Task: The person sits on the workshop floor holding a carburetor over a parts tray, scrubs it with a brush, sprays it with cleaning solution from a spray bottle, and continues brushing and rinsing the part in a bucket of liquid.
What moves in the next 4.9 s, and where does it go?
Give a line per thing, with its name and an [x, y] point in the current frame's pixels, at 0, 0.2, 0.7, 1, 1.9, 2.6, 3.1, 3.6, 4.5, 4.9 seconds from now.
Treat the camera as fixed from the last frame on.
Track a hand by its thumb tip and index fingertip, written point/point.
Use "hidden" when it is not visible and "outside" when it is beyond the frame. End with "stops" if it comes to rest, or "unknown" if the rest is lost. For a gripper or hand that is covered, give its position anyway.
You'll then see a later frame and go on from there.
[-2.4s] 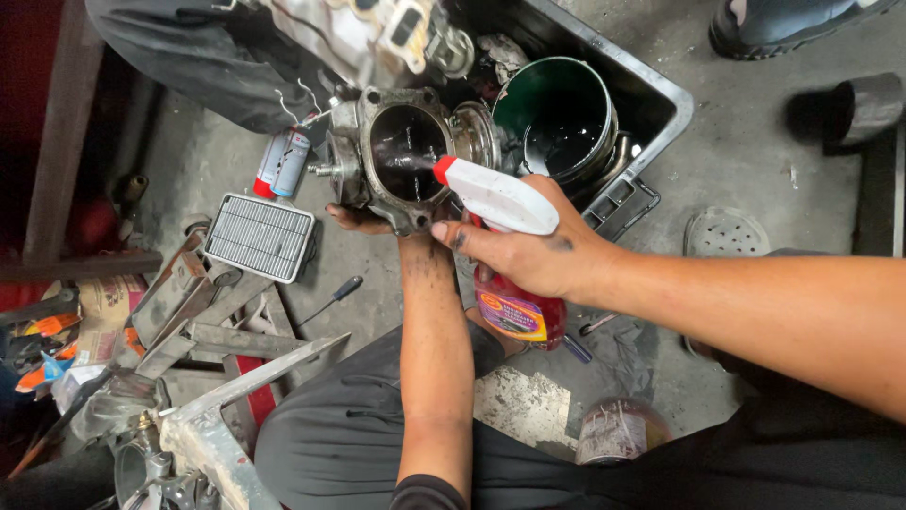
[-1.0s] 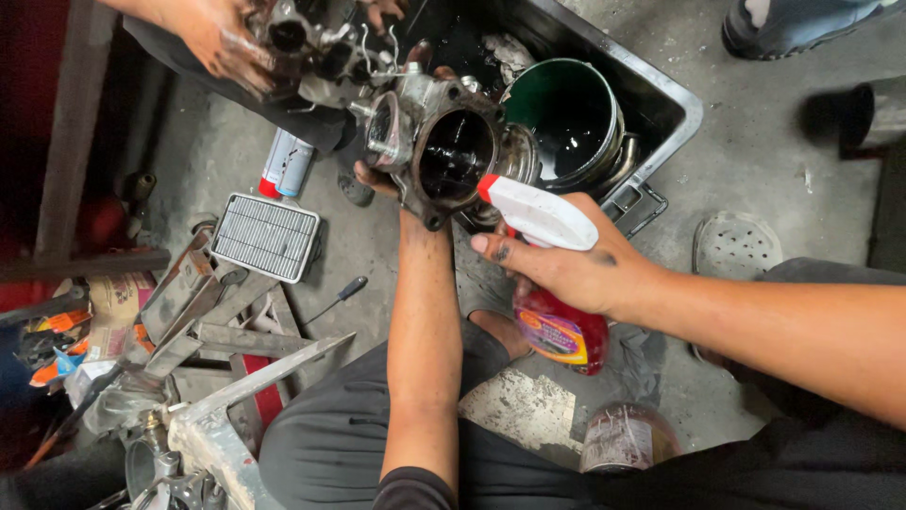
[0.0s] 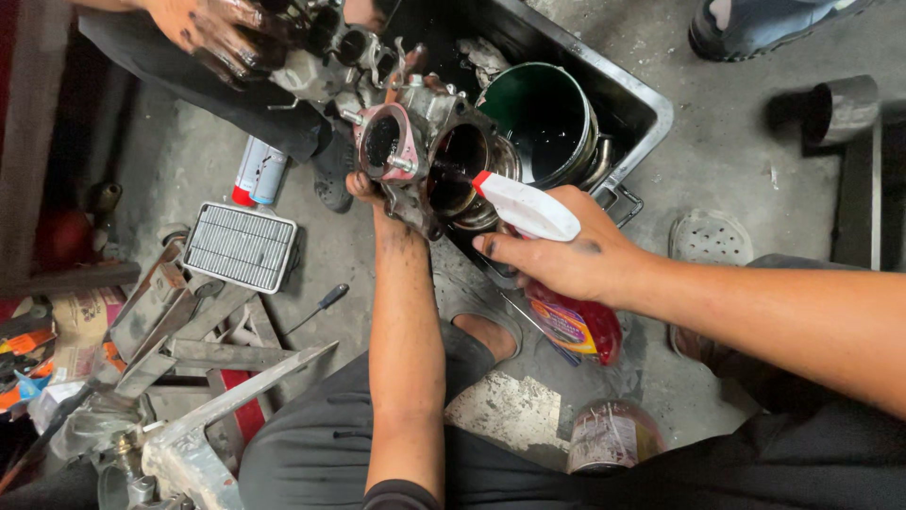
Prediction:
metal carburetor body: [429, 159] [429, 160] [439, 161] [455, 165] [505, 201] [487, 225] [461, 238] [471, 247] [482, 235] [483, 232]
red spray bottle with white trigger: [559, 280] [563, 287] [596, 294] [609, 255] [771, 181] [774, 198] stops
pink toothbrush: [607, 321] [607, 321] [607, 321] [607, 321] [607, 321] [607, 321] [607, 321] [607, 321] [607, 321] [597, 339]
left hand: [353, 184]/[392, 69] [358, 185]/[395, 70] [401, 190]/[422, 71] [429, 203]/[443, 87] [519, 206]/[513, 145] [482, 228]/[478, 171] [390, 221]/[420, 187] [403, 228]/[446, 191] [420, 206]/[469, 186] [419, 207]/[472, 190]
right hand: [479, 244]/[509, 254] [476, 251]/[505, 258] [508, 256]/[533, 263] [530, 245]/[542, 236] [746, 189]/[770, 155] [826, 241]/[852, 192] [766, 319]/[750, 301] [621, 320]/[618, 307] [602, 325]/[588, 314] [608, 340]/[577, 321]

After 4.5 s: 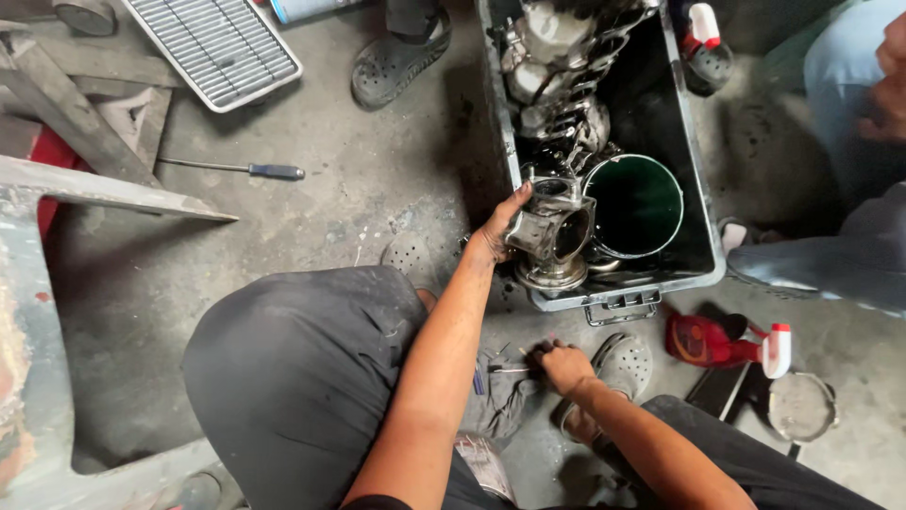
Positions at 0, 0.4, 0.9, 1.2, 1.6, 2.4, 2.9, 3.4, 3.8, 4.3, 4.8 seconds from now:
pink toothbrush: [521, 368] [522, 373] [519, 377] [522, 380] [562, 395] hidden hidden hidden [625, 226] [662, 255] [676, 245]
left hand: [533, 170]/[569, 189] [531, 170]/[570, 194] [524, 173]/[569, 197] [528, 175]/[572, 206] [532, 178]/[573, 210] [518, 177]/[572, 205] [513, 178]/[567, 201] [524, 170]/[573, 190] [514, 175]/[565, 199] [514, 179]/[556, 209] [516, 176]/[564, 206]
right hand: [540, 365]/[532, 350] [549, 380]/[526, 351] [538, 386]/[531, 366] [538, 384]/[524, 350] [599, 418]/[566, 385] [613, 232]/[616, 226] [606, 250]/[607, 242] [595, 241]/[594, 231] [635, 239]/[629, 225] [684, 285]/[676, 259] [702, 280]/[696, 257]

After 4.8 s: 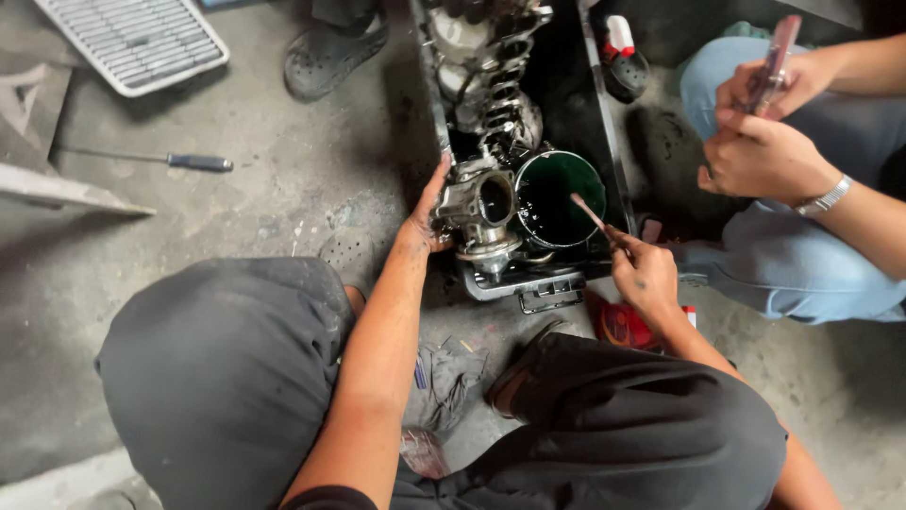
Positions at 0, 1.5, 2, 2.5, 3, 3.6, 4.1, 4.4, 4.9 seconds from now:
metal carburetor body: [481, 213] [489, 214] [486, 224] [485, 222] [484, 220] [499, 229] [493, 227] [486, 238] [494, 235]
pink toothbrush: [597, 222] [546, 203] [563, 203] [583, 204] [591, 242] [596, 251] [550, 225] [567, 223] [542, 249]
left hand: [447, 148]/[493, 178] [455, 152]/[498, 181] [455, 160]/[496, 195] [452, 157]/[493, 192] [450, 157]/[491, 182] [499, 200]/[512, 208] [474, 185]/[499, 202] [467, 192]/[499, 202] [486, 190]/[505, 206]
right hand: [617, 247]/[612, 228] [549, 204]/[553, 204] [526, 219]/[526, 211] [608, 226]/[599, 208] [615, 262]/[606, 239] [618, 268]/[613, 257] [583, 244]/[571, 224] [600, 248]/[591, 225] [571, 267]/[560, 253]

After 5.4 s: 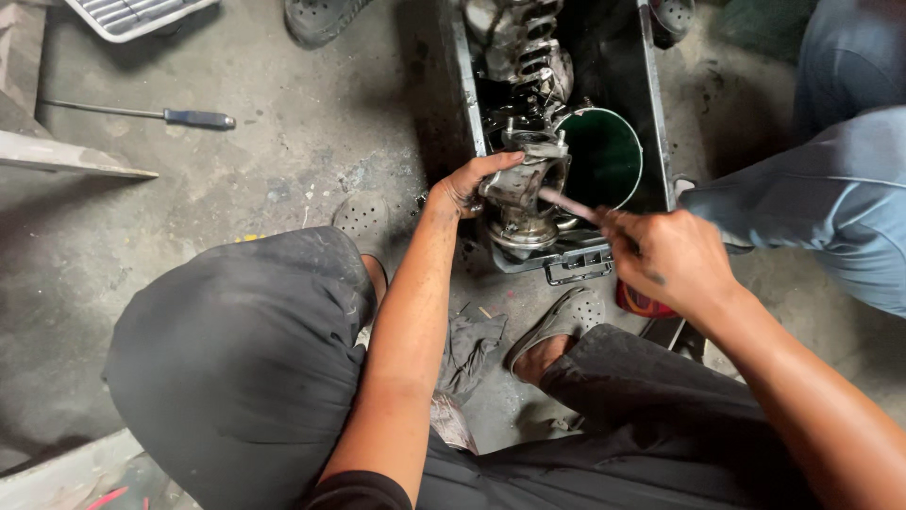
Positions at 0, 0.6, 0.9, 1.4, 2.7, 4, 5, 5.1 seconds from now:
metal carburetor body: [527, 191] [526, 191] [526, 190] [526, 191] [534, 193] [519, 194] [533, 205] [528, 213]
pink toothbrush: [580, 211] [580, 194] [580, 193] [588, 186] [597, 191] [593, 204] [616, 203] [603, 206]
left hand: [516, 154]/[535, 169] [515, 153]/[539, 171] [521, 147]/[543, 169] [524, 147]/[546, 168] [533, 152]/[555, 172] [513, 154]/[534, 167] [505, 165]/[533, 147] [506, 162]/[536, 167]
right hand: [612, 237]/[601, 214] [619, 224]/[603, 189] [625, 223]/[600, 190] [629, 220]/[601, 184] [625, 213]/[618, 192] [625, 239]/[606, 216] [643, 246]/[636, 222] [638, 250]/[632, 227]

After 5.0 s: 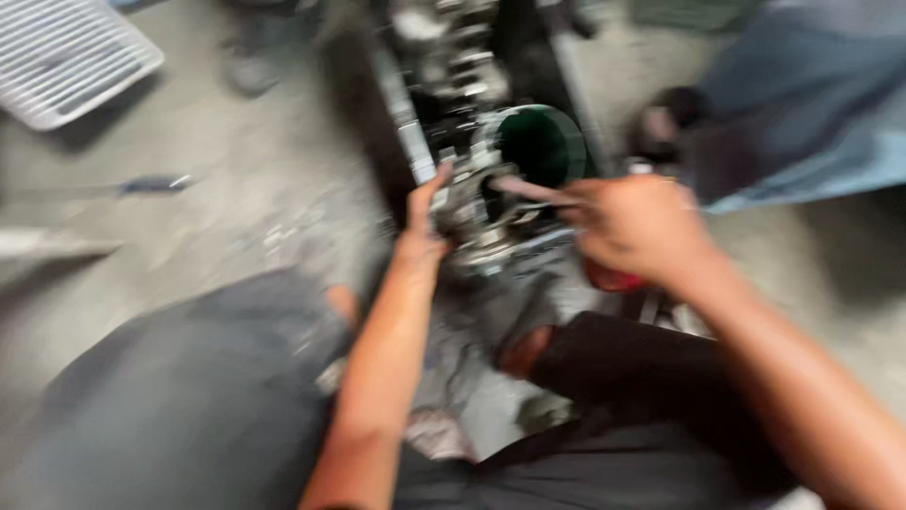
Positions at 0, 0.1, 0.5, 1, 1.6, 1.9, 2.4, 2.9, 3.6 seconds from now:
pink toothbrush: [542, 194] [533, 199] [508, 193] [513, 195] [516, 194] [517, 193] [517, 205] [505, 203] hidden
left hand: [441, 178]/[468, 156] [446, 174]/[476, 174] [433, 153]/[472, 151] [435, 147]/[473, 148] [434, 163]/[461, 155] [439, 173]/[470, 177] [441, 180]/[472, 181] [440, 202]/[449, 178] [447, 215]/[440, 180]
right hand: [574, 229]/[565, 209] [573, 234]/[564, 213] [540, 225]/[551, 218] [547, 223]/[560, 219] [549, 231]/[566, 220] [545, 211]/[554, 212] [542, 221]/[558, 223] [539, 236]/[557, 225] [536, 238]/[554, 225]

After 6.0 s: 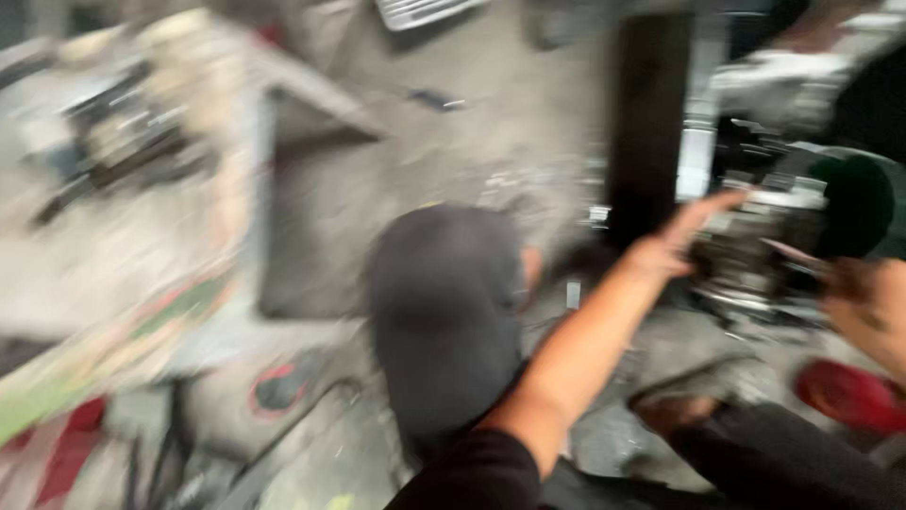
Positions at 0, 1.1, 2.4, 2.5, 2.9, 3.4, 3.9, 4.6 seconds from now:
metal carburetor body: [755, 248] [751, 254] [734, 260] [738, 261] [734, 267] [728, 265] [782, 272] [745, 274]
pink toothbrush: hidden [861, 270] [839, 269] [809, 265] [823, 282] [841, 291] [834, 297] [836, 282]
left hand: [744, 196]/[773, 192] [748, 197]/[779, 218] [728, 202]/[752, 223] [727, 201]/[749, 224] [726, 205]/[753, 227] [723, 216]/[744, 230] [776, 256]/[784, 210] [757, 214]/[765, 230]

